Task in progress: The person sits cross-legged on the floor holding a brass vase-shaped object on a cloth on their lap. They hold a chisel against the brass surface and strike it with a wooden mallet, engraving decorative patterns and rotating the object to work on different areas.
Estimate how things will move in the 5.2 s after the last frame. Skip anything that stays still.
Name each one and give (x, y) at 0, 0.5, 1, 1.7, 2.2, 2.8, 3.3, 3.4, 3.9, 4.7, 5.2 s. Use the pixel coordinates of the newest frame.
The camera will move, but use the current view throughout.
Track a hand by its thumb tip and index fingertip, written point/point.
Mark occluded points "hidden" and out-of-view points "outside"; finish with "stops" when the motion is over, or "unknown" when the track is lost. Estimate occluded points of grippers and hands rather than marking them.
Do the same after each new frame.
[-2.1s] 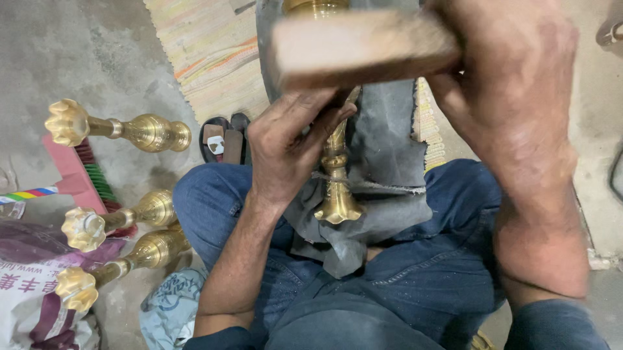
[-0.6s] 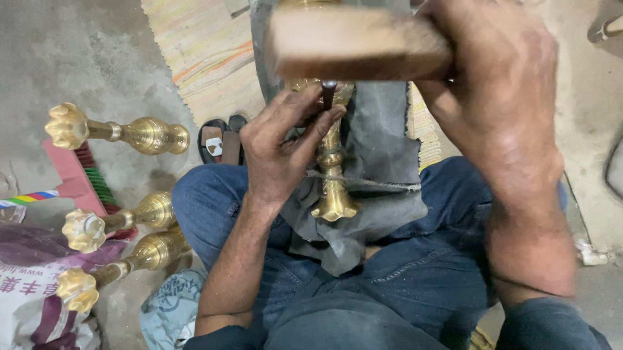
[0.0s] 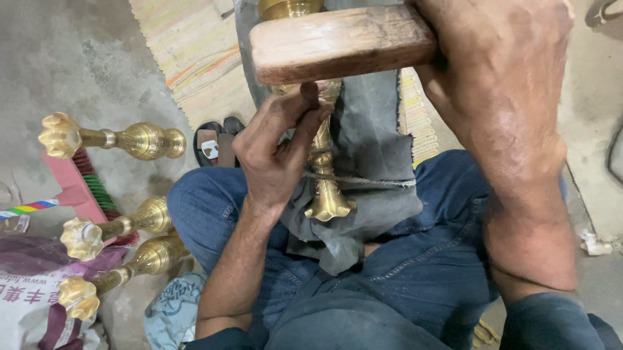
wooden block mallet: (355, 44) (354, 63) (358, 73) (374, 15) (373, 49) (410, 6) (363, 61) (382, 39) (391, 27) (416, 35) (405, 36)
small metal chisel: (311, 95) hidden hidden (330, 79) (323, 98) (325, 87) (322, 103) (326, 95) (327, 96) (326, 101) (328, 94)
left hand: (324, 112)/(315, 93) (326, 112)/(312, 97) (322, 117)/(308, 105) (330, 98)/(323, 60) (321, 118)/(315, 85) (322, 117)/(314, 76) (321, 122)/(316, 87) (321, 122)/(316, 86) (321, 124)/(318, 90) (319, 127)/(317, 92) (323, 123)/(314, 90)
right hand: (435, 58)/(425, 16) (439, 56)/(426, 31) (446, 58)/(435, 36) (421, 41)/(431, 5) (446, 62)/(442, 33) (403, 36)/(431, 8) (421, 56)/(429, 30) (416, 58)/(426, 27) (381, 52)/outside (430, 77)/(435, 53) (413, 46)/(441, 0)

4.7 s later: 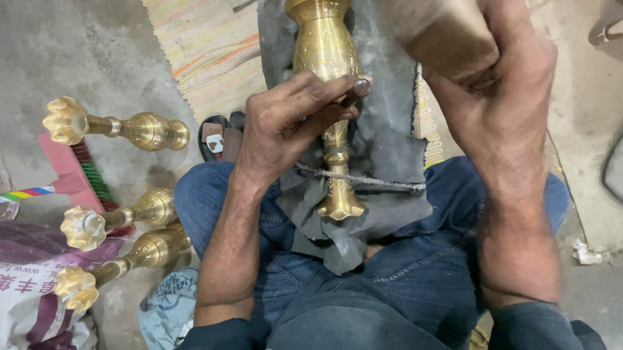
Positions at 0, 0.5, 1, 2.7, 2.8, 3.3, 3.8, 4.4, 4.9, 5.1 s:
wooden block mallet: (446, 37) (438, 37) (413, 52) outside outside (367, 43) (368, 23) (363, 19) (347, 36) (340, 42)
small metal chisel: (355, 94) (358, 87) (344, 101) (326, 98) (329, 98) (320, 94) (316, 90) (313, 89) stops
left hand: (345, 118)/(349, 85) (349, 115)/(346, 83) (341, 118)/(340, 89) (340, 116)/(323, 82) (341, 118)/(327, 84) (331, 118)/(317, 90) (331, 116)/(313, 86) (328, 116)/(314, 88) (328, 115)/(310, 87) (327, 119)/(311, 92)
right hand: (454, 77)/(463, 55) (443, 47)/(476, 6) (467, 68)/(464, 47) (339, 24)/outside (358, 34)/outside (440, 64)/(440, 39) (449, 53)/(463, 14) (434, 50)/(465, 33) (437, 50)/(447, 25) (425, 51)/(434, 22)

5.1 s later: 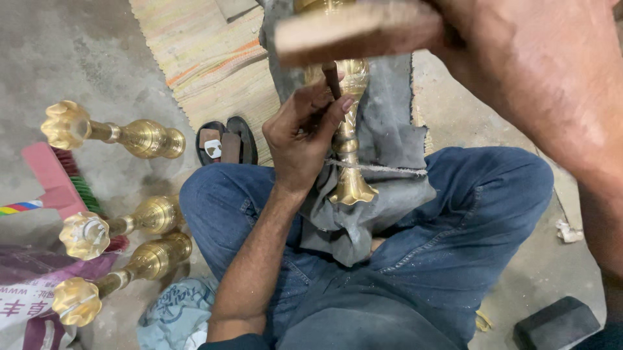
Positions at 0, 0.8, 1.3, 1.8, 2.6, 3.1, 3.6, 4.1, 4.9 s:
wooden block mallet: (365, 32) (368, 26) (366, 23) (353, 30) (352, 28) (347, 29) (358, 50) (350, 51) (352, 56)
small metal chisel: (332, 80) (330, 82) (326, 82) (325, 83) (327, 84) (323, 84) (327, 93) stops
left hand: (346, 106)/(332, 81) (344, 106)/(333, 82) (343, 105)/(329, 81) (343, 104)/(329, 88) (344, 107)/(331, 87) (342, 108)/(332, 94) stops
right hand: (439, 37)/(447, 11) (432, 41)/(458, 29) (434, 43)/(451, 30) (418, 44)/(438, 30) (427, 30)/(442, 24) (411, 48)/(432, 38) (419, 39)/(437, 34) (407, 47)/(427, 40) (419, 36)/(429, 32)

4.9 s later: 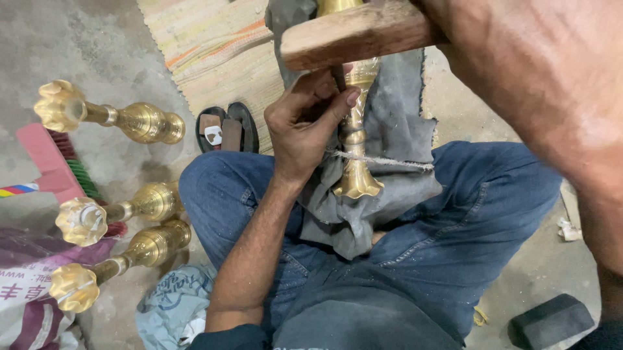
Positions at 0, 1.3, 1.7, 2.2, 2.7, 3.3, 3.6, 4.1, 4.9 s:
wooden block mallet: (368, 34) (407, 9) (400, 25) (411, 14) outside outside (413, 20) (413, 18) (413, 14)
small metal chisel: (339, 79) (327, 50) (379, 54) (380, 55) (382, 53) (377, 54) (376, 60) (374, 59) (371, 53)
left hand: (352, 96)/(341, 78) (346, 71)/(335, 41) (382, 82)/(373, 52) (378, 87)/(372, 57) (377, 81)/(371, 51) (372, 85)/(367, 56) (371, 84)/(365, 58) (369, 83)/(366, 52) (367, 79)/(365, 45)
right hand: (444, 13)/(455, 9) (427, 48)/(449, 2) (431, 46)/outside (450, 25)/outside (451, 19)/outside (447, 18)/outside (456, 30)/outside (451, 28)/outside (453, 22)/outside

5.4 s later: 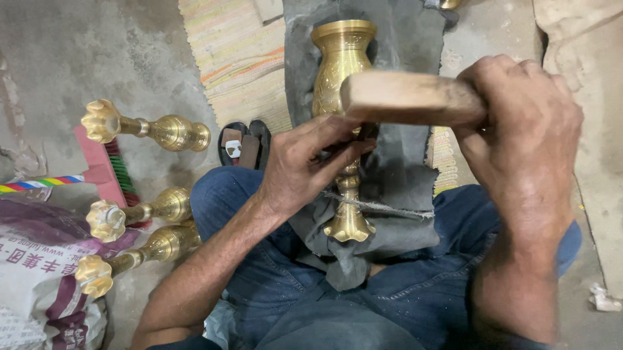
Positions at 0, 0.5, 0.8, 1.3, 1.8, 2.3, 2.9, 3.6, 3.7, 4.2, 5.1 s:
wooden block mallet: (417, 98) (446, 64) (426, 87) (427, 92) (439, 74) (381, 111) (313, 14) (374, 94) (374, 104) (383, 90) (385, 91)
small metal chisel: (368, 131) (365, 123) (360, 126) (360, 127) (361, 128) (354, 142) (286, 142) hidden hidden hidden (332, 121)
engraved brass vase: (345, 119) (345, 119) (345, 119) (345, 119) (345, 119) (345, 119) (343, 115) (334, 137) stops
left hand: (362, 154)/(361, 123) (358, 154)/(358, 121) (355, 152)/(354, 116) (355, 155)/(354, 122) (355, 156)/(353, 123) (341, 150)/(338, 129) (306, 156)/(294, 133) (346, 134)/(329, 118) (345, 135)/(330, 119) (342, 134)/(330, 121) (344, 133)/(330, 113)
right hand: (455, 109)/(473, 88) (445, 109)/(474, 88) (441, 96)/(471, 90) (453, 122)/(468, 100) (449, 114)/(467, 91) (421, 117)/(431, 90) (316, 40)/(341, 11) (444, 87)/(444, 56) (456, 94)/(452, 66) (480, 99)/(485, 70) (476, 108)/(489, 83)

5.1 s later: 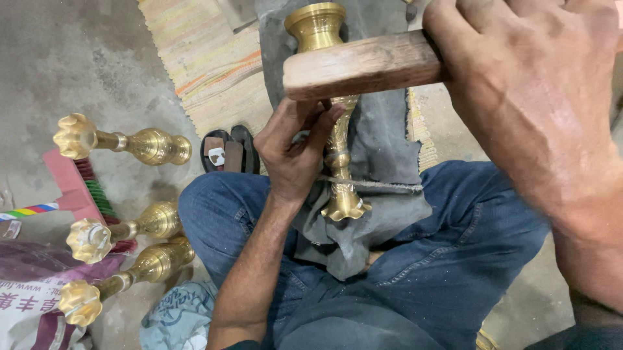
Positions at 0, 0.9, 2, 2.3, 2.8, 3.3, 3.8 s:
wooden block mallet: (375, 65) (366, 60) (360, 67) (368, 78) (363, 81) (364, 56) (356, 74)
left hand: (338, 114)/(324, 97) (338, 116)/(326, 93) (331, 120)/(321, 103) (334, 117)/(319, 98) (337, 127)/(326, 115) (339, 122)/(325, 106) (332, 122)/(323, 107)
right hand: (455, 71)/(464, 44) (443, 77)/(450, 47) (436, 79)/(451, 51) (454, 76)/(457, 53) (455, 82)/(459, 56) (455, 85)/(455, 58) (451, 78)/(449, 50)

